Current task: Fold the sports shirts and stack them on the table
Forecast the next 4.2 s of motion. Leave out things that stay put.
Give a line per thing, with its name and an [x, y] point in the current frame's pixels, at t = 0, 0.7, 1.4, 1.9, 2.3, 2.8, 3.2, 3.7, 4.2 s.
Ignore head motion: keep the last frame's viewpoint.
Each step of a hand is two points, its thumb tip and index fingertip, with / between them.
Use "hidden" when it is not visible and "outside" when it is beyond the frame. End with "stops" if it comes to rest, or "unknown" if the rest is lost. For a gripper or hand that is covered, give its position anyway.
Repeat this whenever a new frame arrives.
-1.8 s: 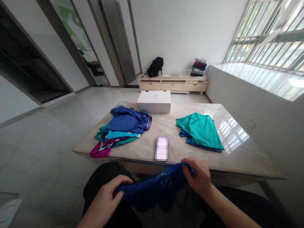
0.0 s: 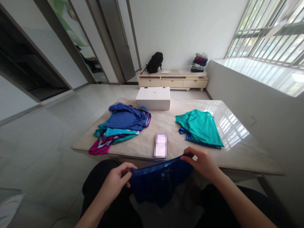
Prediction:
blue sports shirt with white lettering: [159, 181] [162, 181] [163, 180] [166, 179] [165, 179] [163, 179] [163, 181] [162, 179] [158, 181]
left hand: [135, 172]/[137, 171] [131, 179]/[139, 175] [142, 172]/[142, 170] [144, 179]/[148, 173] [140, 174]/[144, 173] [140, 173]/[143, 173] [140, 173]/[144, 168] [137, 167]/[140, 166] [133, 169]/[133, 169]
right hand: [181, 158]/[184, 158] [181, 162]/[180, 163] [181, 160]/[185, 159] [182, 159]/[185, 158] [182, 159]/[186, 159] [182, 160]/[183, 159] [186, 161]/[181, 163] [183, 161]/[186, 161] [180, 165]/[180, 164]

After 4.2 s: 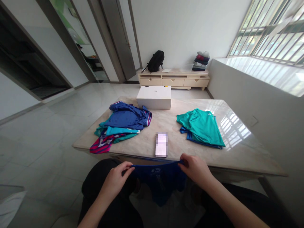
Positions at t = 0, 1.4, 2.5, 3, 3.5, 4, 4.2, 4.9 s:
blue sports shirt with white lettering: [159, 181] [161, 188] [160, 191] [156, 209] outside outside outside outside
left hand: [134, 168]/[134, 168] [163, 175]/[162, 176] [157, 180]/[160, 180] [139, 195]/[147, 188] [134, 213]/[140, 207] outside/[138, 200] outside/[153, 220] [134, 211]/[138, 200]
right hand: [181, 165]/[182, 164] [162, 176]/[165, 174] [168, 182]/[161, 172] [172, 202]/[171, 195] outside/[174, 223] outside outside outside/[182, 227]

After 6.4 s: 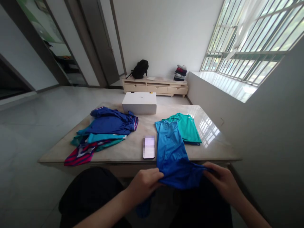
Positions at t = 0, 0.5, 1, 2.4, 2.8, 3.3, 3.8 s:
blue sports shirt with white lettering: [175, 158] [170, 138] [168, 138] [195, 95] [183, 128] stops
left hand: [165, 181]/[164, 177] [162, 122]/[164, 117] [166, 162]/[168, 159] [184, 88]/[185, 88] [171, 156]/[176, 155] [120, 136]/[121, 133] [113, 138]/[114, 134]
right hand: [202, 170]/[199, 170] [183, 112]/[182, 110] unknown

